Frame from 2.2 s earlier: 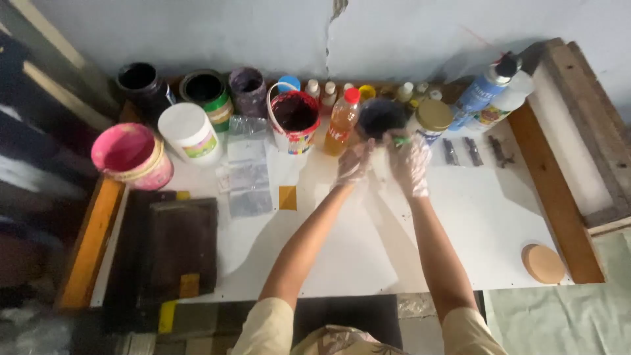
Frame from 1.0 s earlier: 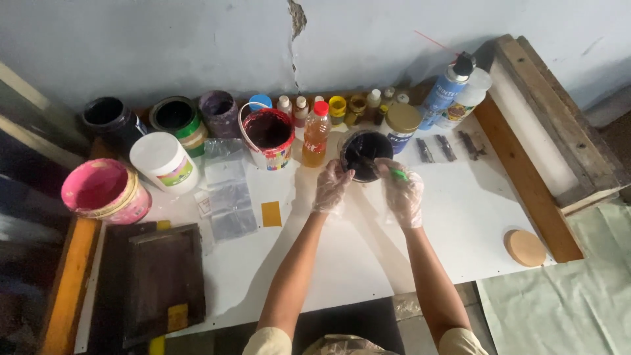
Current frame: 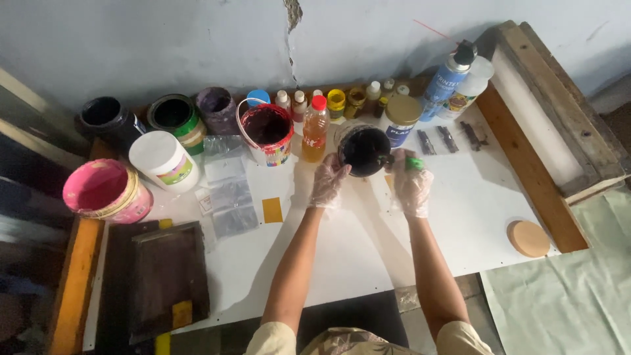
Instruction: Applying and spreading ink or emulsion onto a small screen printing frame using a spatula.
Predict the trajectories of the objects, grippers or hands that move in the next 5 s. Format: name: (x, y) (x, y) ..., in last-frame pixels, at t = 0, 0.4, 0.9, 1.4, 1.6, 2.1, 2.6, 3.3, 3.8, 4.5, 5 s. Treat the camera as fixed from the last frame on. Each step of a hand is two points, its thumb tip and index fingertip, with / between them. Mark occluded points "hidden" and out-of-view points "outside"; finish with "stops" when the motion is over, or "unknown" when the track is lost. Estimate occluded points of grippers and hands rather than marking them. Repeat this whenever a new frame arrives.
green-handled spatula: (394, 161) (393, 163) (368, 174) (379, 169) (377, 169) (377, 174) (391, 164) (374, 169) (392, 164) (389, 144) (385, 128)
left hand: (354, 164)/(347, 161) (353, 162)/(346, 162) (354, 163)/(345, 160) (357, 165)/(349, 162) (354, 164)/(347, 163) (349, 165)/(343, 162) (352, 167)/(347, 163) (353, 165)/(347, 160) (354, 164)/(346, 162) (349, 149)/(341, 156) (333, 138)/(298, 119)
right hand: (399, 152)/(392, 154) (408, 161)/(392, 159) (363, 176)/(361, 170) (376, 166)/(376, 165) (374, 168)/(374, 164) (364, 176)/(372, 169) (400, 157)/(391, 153) (374, 164)/(371, 160) (388, 161)/(385, 157) (395, 131)/(386, 140) (385, 115)/(385, 119)

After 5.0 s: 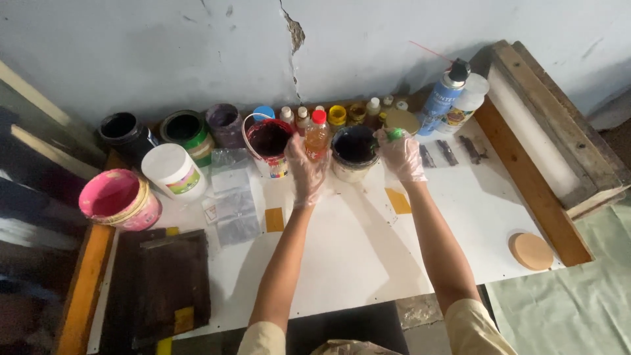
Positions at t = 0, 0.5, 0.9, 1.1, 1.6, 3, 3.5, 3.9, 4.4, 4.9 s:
green-handled spatula: (382, 141) (387, 140) (385, 141) (384, 141) (385, 142) (385, 143) (385, 142) (384, 143) (381, 142) (365, 162)
red-capped bottle of amber liquid: (315, 140) (322, 143) (306, 162) (299, 164) (302, 155) (306, 150) (319, 157) (313, 145) (312, 138) (312, 138)
left hand: (331, 150)/(297, 132) (339, 142)/(319, 125) (320, 154)/(315, 145) (312, 149)/(311, 151) (324, 150)/(315, 141) (327, 148)/(323, 149) (334, 156)/(320, 152) (334, 133)/(310, 118) (339, 143)/(302, 129) (350, 154)/(340, 163)
right hand: (381, 129)/(382, 133) (380, 129)/(385, 139) (379, 129)/(389, 138) (379, 132)/(384, 135) (377, 131)/(383, 137) (379, 132)/(385, 136) (378, 136)/(385, 137) (382, 145)/(385, 141) (369, 135)/(381, 137) (356, 159)/(358, 154)

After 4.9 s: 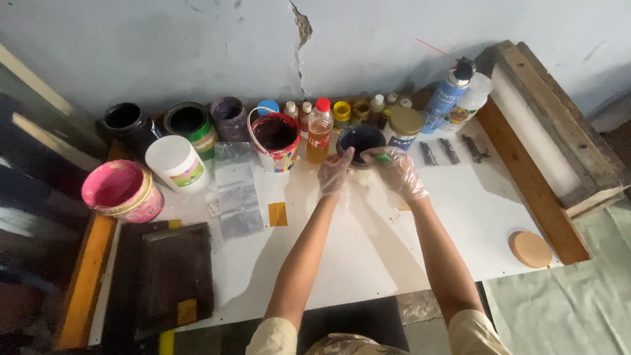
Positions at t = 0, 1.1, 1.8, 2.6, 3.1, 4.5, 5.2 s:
tub of dark ink: (360, 148) (362, 163) stops
green-handled spatula: (373, 157) (386, 175) (379, 183) (382, 180) (391, 181) (373, 181) (380, 174)
left hand: (356, 149)/(345, 158) (352, 174)/(345, 166) (358, 175)/(348, 167) (357, 177)/(348, 168) (354, 177)/(346, 169) (355, 176)/(347, 167) (361, 175)/(350, 171)
right hand: (364, 153)/(365, 148) (394, 167)/(385, 164) (375, 183)/(373, 176) (376, 183)/(377, 179) (382, 170)/(393, 172) (366, 186)/(363, 178) (381, 179)/(377, 170)

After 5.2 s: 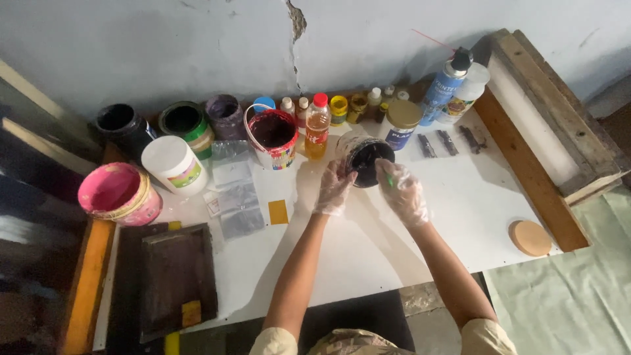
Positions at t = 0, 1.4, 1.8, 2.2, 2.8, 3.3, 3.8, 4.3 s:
tub of dark ink: (367, 161) (357, 154) (358, 153) (359, 154) (356, 151) stops
green-handled spatula: (382, 170) (374, 178) (381, 179) (374, 194) (381, 208) (391, 180) (400, 196) (408, 191)
left hand: (362, 170)/(351, 167) (350, 163)/(341, 159) (350, 163)/(341, 158) (351, 164)/(343, 160) (344, 157)/(339, 159) stops
right hand: (382, 174)/(378, 165) (376, 188)/(373, 178) (388, 185)/(381, 178) (375, 210)/(368, 200) (391, 230)/(393, 206) (408, 181)/(403, 179) (422, 193)/(418, 197) (430, 196)/(428, 199)

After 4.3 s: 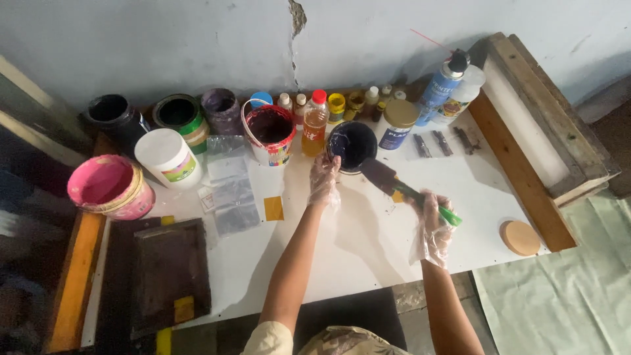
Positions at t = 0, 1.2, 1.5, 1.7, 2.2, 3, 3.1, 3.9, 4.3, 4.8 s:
green-handled spatula: (404, 188) (379, 168) (370, 186) (376, 198) (395, 172) (418, 185) (413, 176) (370, 177) (374, 165) (378, 162)
right hand: (426, 193)/(424, 196) (377, 165)/(375, 158) (374, 202)/(368, 194) (383, 214)/(375, 205) (402, 173)/(399, 168) (430, 181)/(424, 183) (423, 176)/(419, 176) (369, 180)/(362, 175) (375, 166)/(367, 162) (373, 161)/(371, 154)

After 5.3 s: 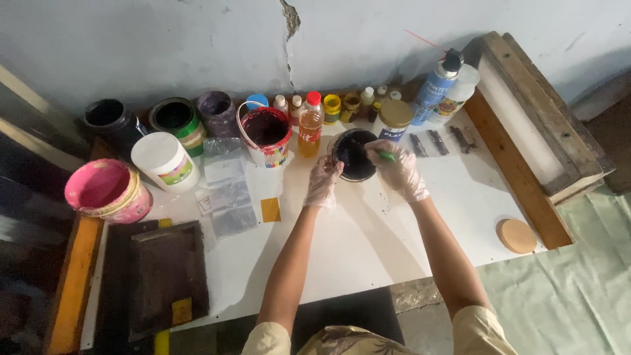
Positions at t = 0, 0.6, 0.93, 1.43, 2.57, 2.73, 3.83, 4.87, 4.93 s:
tub of dark ink: (356, 155) (357, 156) (353, 153) (349, 151) (345, 142) stops
left hand: (347, 161)/(341, 159) (350, 162)/(343, 161) (344, 161)/(339, 161) (339, 156)/(334, 157) (311, 157)/(310, 161) (299, 160)/(299, 162) (227, 227)/(224, 228) (208, 234)/(207, 233) (208, 234)/(207, 233)
right hand: (366, 148)/(367, 143) (374, 165)/(370, 156) (370, 153)/(369, 146) (380, 145)/(379, 141) (412, 118)/(380, 115) (434, 125)/(401, 120) (249, 223)/(249, 220) (244, 220)/(244, 214) (244, 217)/(244, 211)

